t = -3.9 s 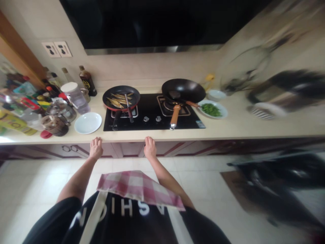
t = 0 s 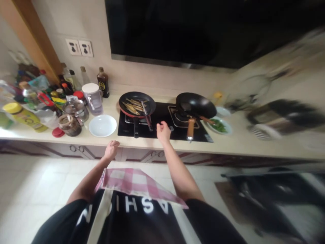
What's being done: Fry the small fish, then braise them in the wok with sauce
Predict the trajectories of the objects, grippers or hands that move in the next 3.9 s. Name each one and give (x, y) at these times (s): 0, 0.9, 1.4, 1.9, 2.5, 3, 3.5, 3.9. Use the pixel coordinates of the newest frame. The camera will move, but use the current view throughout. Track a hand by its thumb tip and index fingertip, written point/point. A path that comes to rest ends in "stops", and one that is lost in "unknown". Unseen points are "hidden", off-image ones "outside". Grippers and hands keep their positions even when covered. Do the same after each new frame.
black spatula with metal shaft and maroon handle: (146, 113) (153, 107) (152, 108) (152, 108) (149, 112) (152, 110) (153, 116) (151, 116)
left hand: (116, 148)/(120, 146) (123, 138)/(124, 139) (138, 131)/(137, 131) stops
right hand: (158, 125)/(160, 122) (159, 121)/(162, 114) (157, 123)/(158, 117) (156, 121)/(158, 114) (155, 125)/(154, 119) (156, 123)/(159, 115) (163, 134)/(162, 126) (159, 133)/(158, 127)

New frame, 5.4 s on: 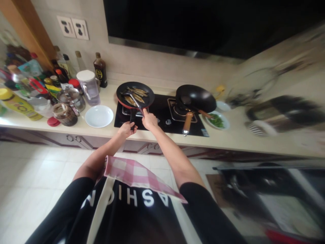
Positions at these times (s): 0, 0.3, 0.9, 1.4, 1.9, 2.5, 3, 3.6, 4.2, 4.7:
black spatula with metal shaft and maroon handle: (136, 102) (136, 103) (136, 102) (140, 104) (145, 108) (144, 110) (144, 108) (149, 99) (146, 103) (145, 102)
right hand: (144, 117)/(143, 110) (145, 117)/(144, 110) (146, 116)/(144, 109) (150, 120)/(149, 111) (155, 126)/(155, 117) (156, 129)/(156, 120) (154, 127)/(153, 118) (153, 118)/(152, 112) (154, 122)/(153, 115) (152, 119)/(153, 112)

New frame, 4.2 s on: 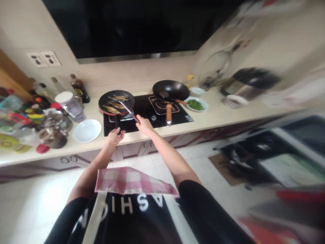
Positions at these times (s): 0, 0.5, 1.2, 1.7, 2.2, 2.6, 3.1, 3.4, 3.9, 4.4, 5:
silver stove knob: (142, 120) (142, 120) (142, 120) (142, 120) (142, 120) (142, 120) (142, 120) (142, 120) (146, 124) (149, 128) (150, 128)
right hand: (138, 123)/(137, 117) (137, 121)/(136, 115) (135, 115)/(135, 112) (136, 117)/(136, 113) (132, 118)/(133, 113) (130, 120)/(132, 114) (147, 122)/(148, 123) (148, 123)/(151, 119) unknown

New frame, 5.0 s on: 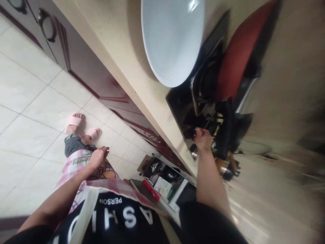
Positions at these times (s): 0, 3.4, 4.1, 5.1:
black spatula with metal shaft and maroon handle: (244, 98) hidden (303, 105) (287, 104)
red frying pan with black handle: (247, 60) (260, 49) (264, 48) (266, 47)
silver stove knob: (196, 135) (226, 134) stops
left hand: (108, 151)/(109, 150) (233, 129)/(220, 127) (246, 137)/(222, 129) (249, 137)/(224, 128)

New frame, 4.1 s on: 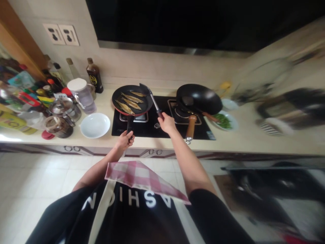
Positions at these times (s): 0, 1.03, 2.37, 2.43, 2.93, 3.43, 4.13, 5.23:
black spatula with metal shaft and maroon handle: (153, 101) (155, 101) (147, 102) (148, 102) (154, 102) (153, 108) (145, 106) (140, 107)
right hand: (159, 118)/(160, 115) (160, 116)/(160, 114) (155, 115)/(155, 116) (155, 115)/(155, 116) (160, 116)/(159, 115) (162, 118)/(161, 118) (157, 120)/(154, 120) (155, 124)/(153, 120)

